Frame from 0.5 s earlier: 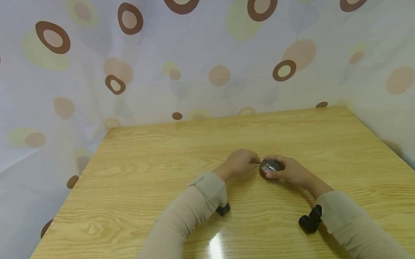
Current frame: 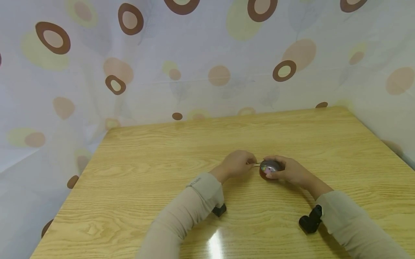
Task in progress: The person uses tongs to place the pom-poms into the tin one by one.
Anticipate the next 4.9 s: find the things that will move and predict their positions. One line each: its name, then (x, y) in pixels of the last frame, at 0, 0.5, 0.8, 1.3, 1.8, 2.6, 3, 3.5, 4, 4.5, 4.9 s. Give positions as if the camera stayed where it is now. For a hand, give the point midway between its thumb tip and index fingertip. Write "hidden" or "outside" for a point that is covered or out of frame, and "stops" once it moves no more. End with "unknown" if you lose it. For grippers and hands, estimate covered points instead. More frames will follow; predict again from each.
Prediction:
small metal tongs: (255, 165) (248, 162) (244, 161) (240, 160) (241, 160) (241, 162) (247, 162) (255, 165) (256, 169) (251, 167) (240, 165)
yellow pom-pom: hidden hidden (245, 160) (245, 160) (245, 160) (247, 160) (253, 161) (262, 164) (264, 171) stops
left hand: (257, 163) (249, 161) (244, 160) (241, 159) (241, 160) (242, 161) (246, 161) (254, 165) (259, 167) (250, 166) (239, 164)

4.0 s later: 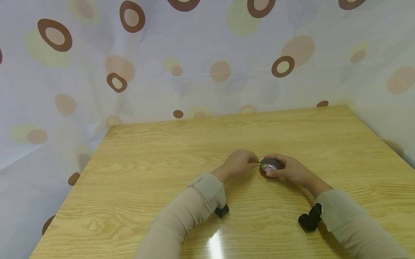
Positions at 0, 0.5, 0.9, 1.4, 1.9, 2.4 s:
small metal tongs: (256, 164) (252, 162) (240, 161) (230, 158) stops
left hand: (259, 162) (251, 161) (240, 160) (231, 158) (228, 158) (228, 160)

